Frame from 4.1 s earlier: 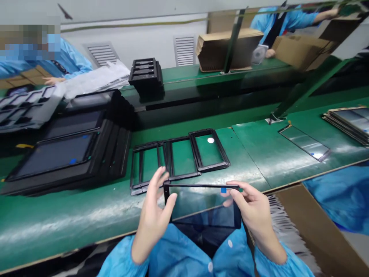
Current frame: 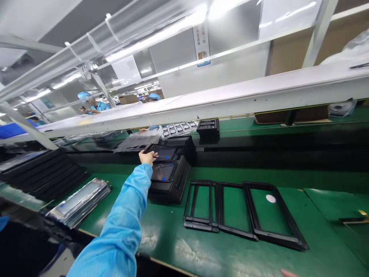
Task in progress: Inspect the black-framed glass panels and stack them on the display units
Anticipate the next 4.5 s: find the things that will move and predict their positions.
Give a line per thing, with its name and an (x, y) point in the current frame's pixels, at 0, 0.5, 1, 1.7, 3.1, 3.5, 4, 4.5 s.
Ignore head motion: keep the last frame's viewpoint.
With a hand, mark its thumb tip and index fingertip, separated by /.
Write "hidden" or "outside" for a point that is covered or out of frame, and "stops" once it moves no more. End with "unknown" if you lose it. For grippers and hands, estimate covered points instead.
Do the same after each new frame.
black-framed glass panel: (161, 153) (168, 155) stops
black-bordered glass panel: (360, 240) (360, 240) outside outside (274, 268) (270, 266) (269, 264) (284, 276)
black plastic bezel frame: (235, 209) (235, 209) (232, 204) (249, 246) outside outside outside outside
left hand: (155, 145)/(153, 146) (179, 156)/(178, 152) (227, 183)/(224, 179) (231, 218)/(231, 203) (244, 243)/(241, 221) (245, 240)/(240, 219) (242, 238)/(239, 219) (247, 257)/(246, 241)

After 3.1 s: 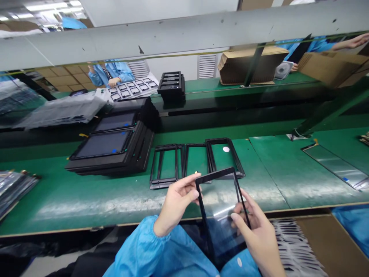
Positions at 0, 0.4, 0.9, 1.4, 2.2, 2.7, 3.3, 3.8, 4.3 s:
black-bordered glass panel: (224, 215) (220, 212) (220, 210) (233, 217) (233, 200) (232, 200) (230, 199) (222, 205) (233, 210)
black plastic bezel frame: (223, 217) (221, 216) (219, 217) (222, 226) (221, 212) (217, 213) (220, 216) (211, 218) (216, 226)
left hand: (201, 192)/(200, 175) (202, 189)/(200, 173) (200, 188)/(199, 173) (203, 201)/(204, 189) (203, 190)/(201, 181) (198, 193)/(194, 182) (208, 192)/(212, 176) (217, 203)/(223, 198) (215, 196)/(217, 194)
right hand: (233, 210)/(239, 191) (231, 209)/(238, 190) (234, 208)/(239, 190) (242, 191)/(236, 189) (262, 192)/(250, 199) (260, 192)/(250, 205) (248, 201)/(243, 196) (235, 201)/(229, 196) (246, 190)/(233, 191)

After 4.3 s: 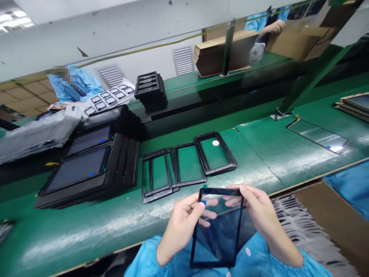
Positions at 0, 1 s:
black-bordered glass panel: (217, 228) (218, 209)
black plastic bezel frame: (217, 229) (218, 210)
left hand: (208, 200)/(212, 195) (192, 196)/(189, 184)
right hand: (238, 185)/(227, 188) (256, 182)/(244, 176)

